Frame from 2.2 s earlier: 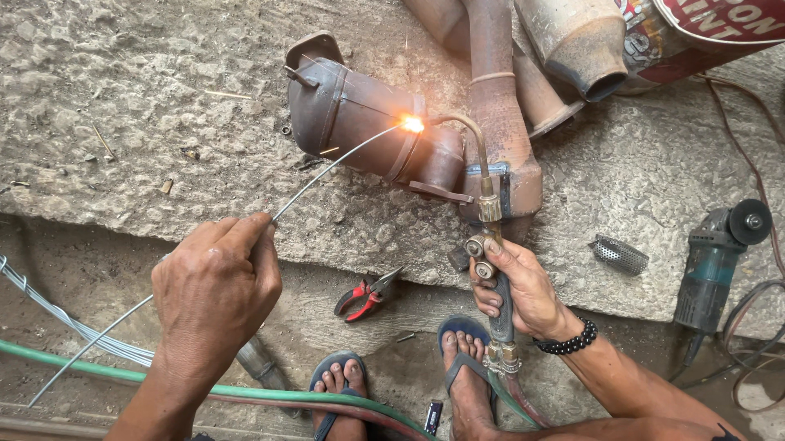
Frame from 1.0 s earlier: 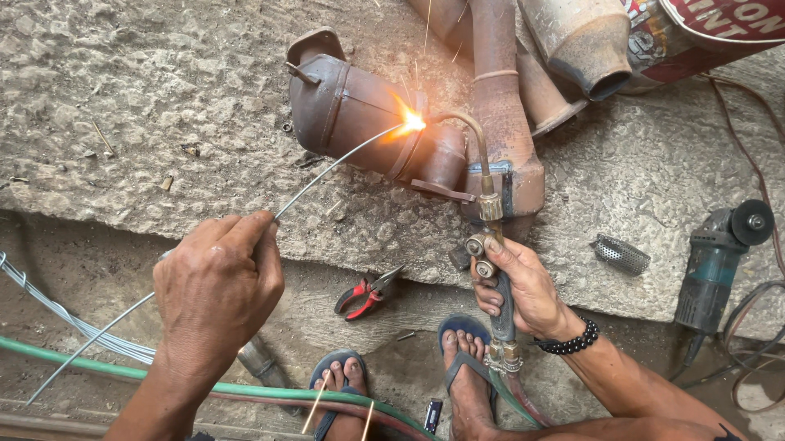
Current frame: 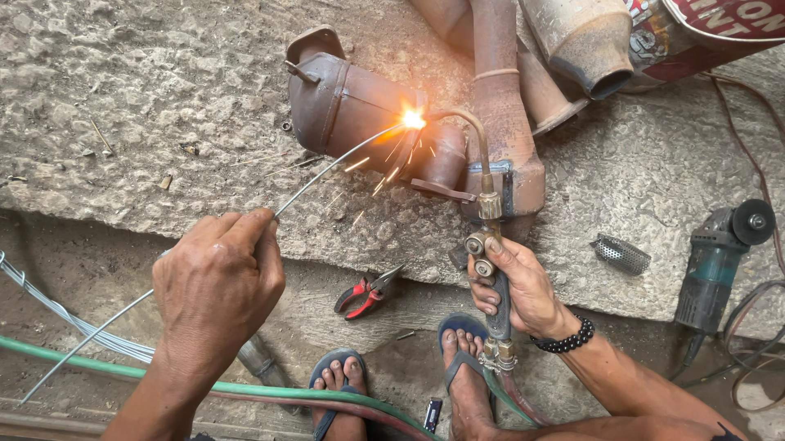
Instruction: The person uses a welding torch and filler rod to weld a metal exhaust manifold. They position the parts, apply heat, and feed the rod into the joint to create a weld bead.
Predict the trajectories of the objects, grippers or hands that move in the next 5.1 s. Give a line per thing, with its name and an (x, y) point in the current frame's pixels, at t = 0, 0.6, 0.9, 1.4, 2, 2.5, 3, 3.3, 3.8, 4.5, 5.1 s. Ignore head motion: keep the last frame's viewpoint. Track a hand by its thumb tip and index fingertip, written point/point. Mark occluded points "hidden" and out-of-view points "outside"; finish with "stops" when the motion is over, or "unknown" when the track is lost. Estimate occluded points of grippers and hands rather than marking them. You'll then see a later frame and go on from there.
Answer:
gas welding torch: (492, 229) (483, 239) (478, 240) (478, 238) (476, 237) (476, 237) (475, 237) (476, 236) (474, 233) stops
thin metal filler rod: (276, 214) (268, 178) (267, 159) (264, 162) (267, 158) (272, 159) (276, 159) (271, 158) (267, 155) stops
left hand: (263, 225)/(266, 241) (259, 185)/(238, 212) (253, 163)/(245, 182) (256, 162)/(255, 175) (250, 156)/(257, 176) (254, 160)/(262, 180) (256, 158)/(266, 175) (254, 156)/(262, 175) (255, 153)/(259, 171) (250, 153)/(256, 170) (243, 152)/(252, 170)
right hand: (488, 243)/(477, 261) (478, 255)/(465, 262) (473, 254)/(461, 264) (471, 252)/(465, 264) (470, 252)/(463, 263) (471, 253)/(465, 264) (471, 250)/(465, 265) (472, 249)/(461, 260) (469, 246)/(456, 257) (468, 245)/(453, 259) (467, 244)/(450, 258)

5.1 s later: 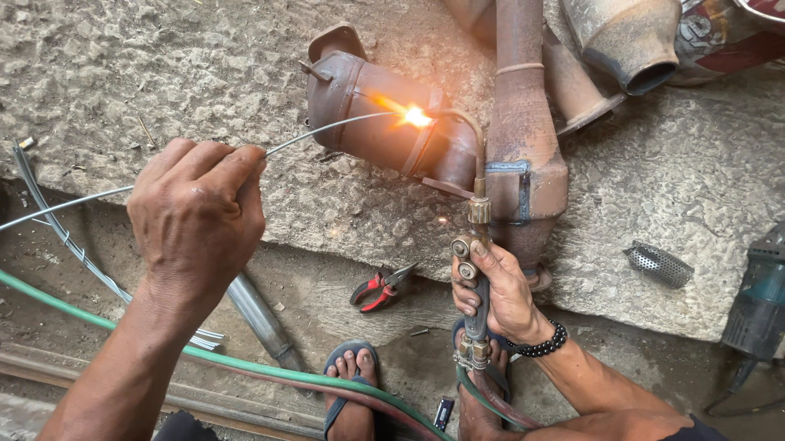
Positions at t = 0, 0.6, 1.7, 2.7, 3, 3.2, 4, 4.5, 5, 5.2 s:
gas welding torch: (480, 234) (478, 232) (476, 231) (468, 230) (467, 230) (466, 229) stops
right hand: (475, 246)/(458, 259) (474, 245)/(457, 261) (470, 244)/(454, 255) (464, 243)/(453, 259) (461, 242)/(452, 260) (460, 243)/(450, 257) (458, 241)/(449, 257) stops

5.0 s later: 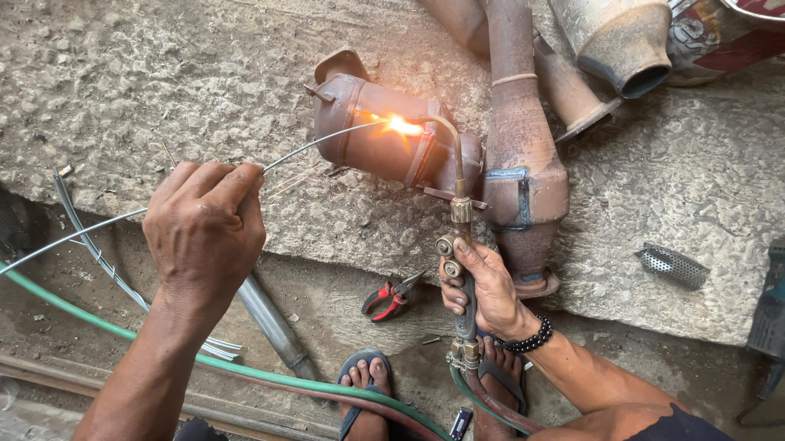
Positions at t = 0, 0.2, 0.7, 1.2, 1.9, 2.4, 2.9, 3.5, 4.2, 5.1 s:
right hand: (458, 243)/(448, 261) (458, 242)/(450, 262) (457, 243)/(447, 260) (454, 243)/(444, 258) (452, 241)/(446, 258) (451, 240)/(444, 258) (450, 239)/(440, 255) stops

